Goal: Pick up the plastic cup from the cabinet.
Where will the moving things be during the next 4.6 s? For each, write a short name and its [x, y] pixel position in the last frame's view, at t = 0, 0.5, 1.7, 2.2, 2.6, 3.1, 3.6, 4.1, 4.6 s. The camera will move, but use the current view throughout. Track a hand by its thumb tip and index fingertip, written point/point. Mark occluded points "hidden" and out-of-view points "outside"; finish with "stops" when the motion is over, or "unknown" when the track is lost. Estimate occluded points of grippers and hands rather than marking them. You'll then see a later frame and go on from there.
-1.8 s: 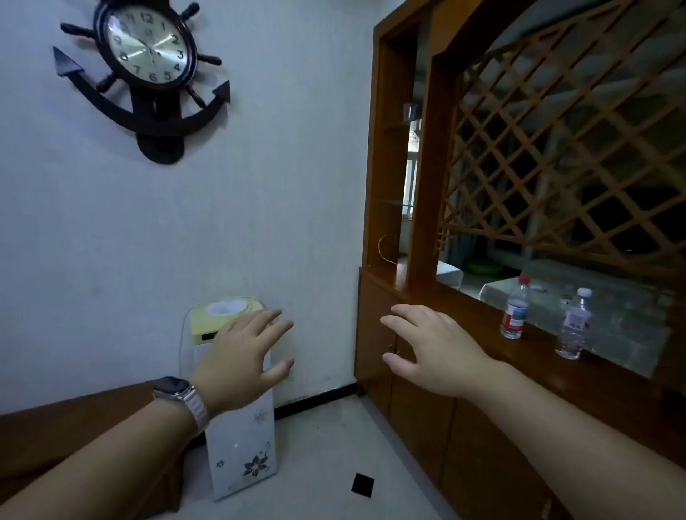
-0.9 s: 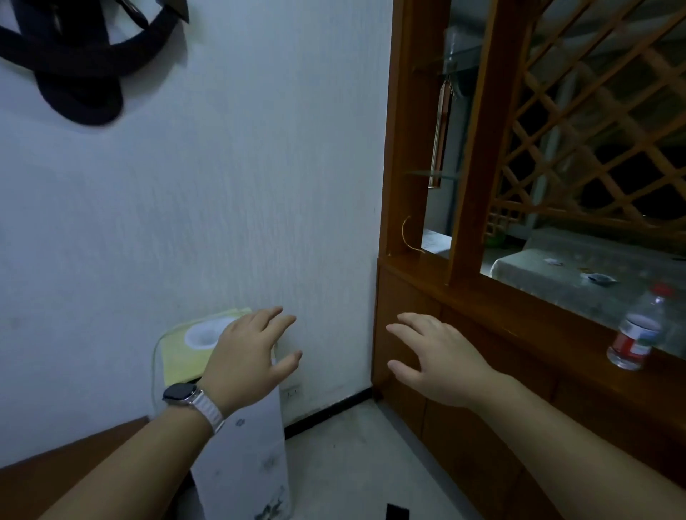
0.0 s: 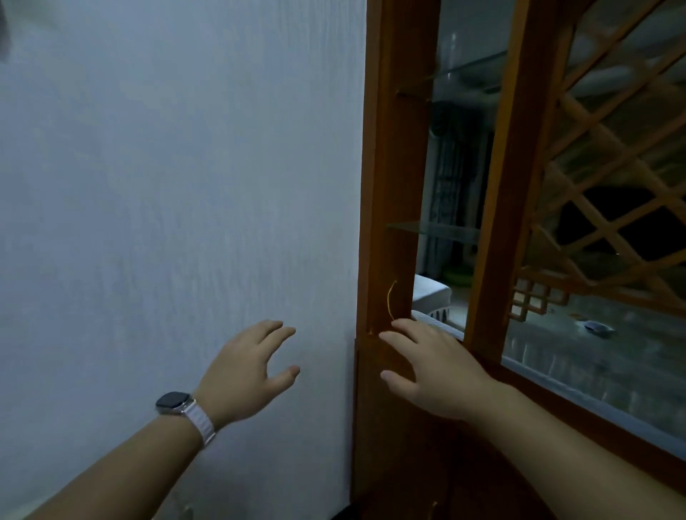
clear plastic cup: [448, 54] [448, 54] [448, 54] [448, 54] [451, 52] [452, 51] [438, 36] [428, 62] [410, 148]
left hand: [298, 368]/[290, 332] [300, 263]/[299, 244] [400, 68]/[403, 58] [425, 45]/[431, 49] [439, 42]/[445, 54] [447, 41]/[450, 48] [435, 26]/[442, 27] [421, 62]/[430, 55] [401, 145]/[411, 136]
right hand: [379, 369]/[376, 325] [356, 283]/[363, 259] [415, 61]/[427, 40] [436, 45]/[464, 42] [442, 46]/[468, 46] [446, 47]/[462, 48] [437, 36]/[441, 46] [429, 70]/[429, 70] [407, 153]/[402, 152]

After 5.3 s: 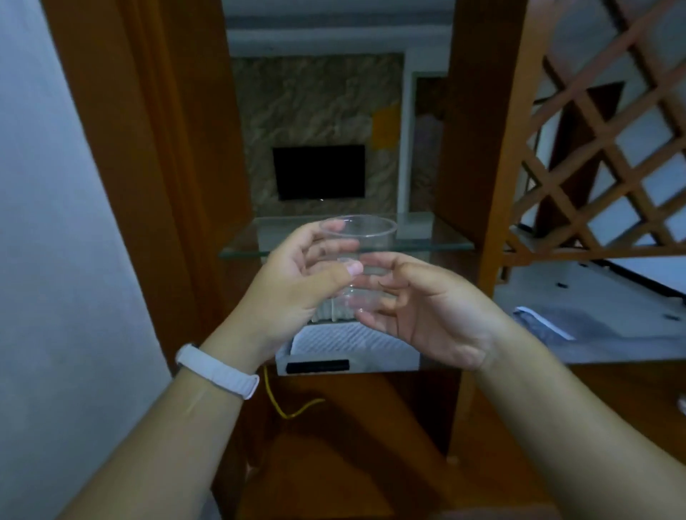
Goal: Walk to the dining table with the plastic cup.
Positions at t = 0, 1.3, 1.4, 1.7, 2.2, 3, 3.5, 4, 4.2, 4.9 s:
clear plastic cup: [359, 261] outside outside outside hidden hidden hidden hidden hidden hidden
left hand: [358, 266]/[349, 226] outside outside outside unknown
right hand: [372, 283]/[352, 262] outside outside unknown

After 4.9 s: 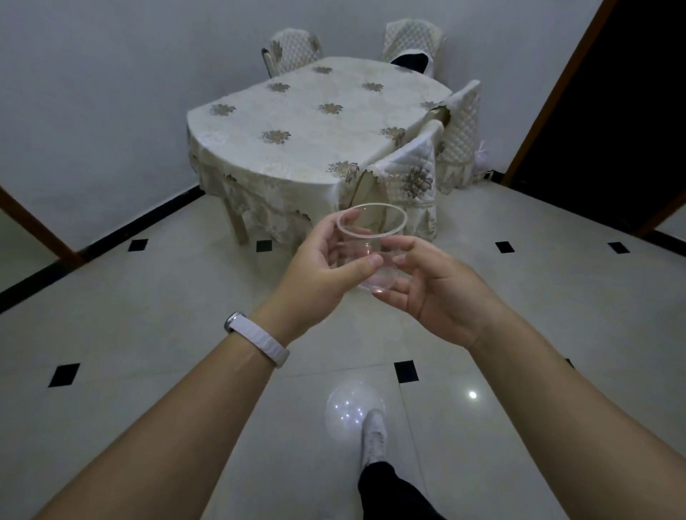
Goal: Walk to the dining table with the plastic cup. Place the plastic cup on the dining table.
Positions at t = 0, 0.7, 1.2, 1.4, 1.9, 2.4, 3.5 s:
clear plastic cup: [372, 246] [397, 121] [372, 101] [353, 90] [320, 57] [329, 71] [331, 136]
left hand: [375, 260]/[363, 214] [402, 126]/[390, 101] [375, 104]/[366, 83] [355, 89]/[348, 72] [321, 60]/[316, 43] [330, 74]/[326, 59] [335, 134]/[327, 129]
right hand: [391, 263]/[376, 244] [411, 130]/[399, 123] [383, 108]/[376, 103] [363, 94]/[357, 92] [327, 63]/[324, 61] [333, 78]/[330, 77] [336, 142]/[331, 139]

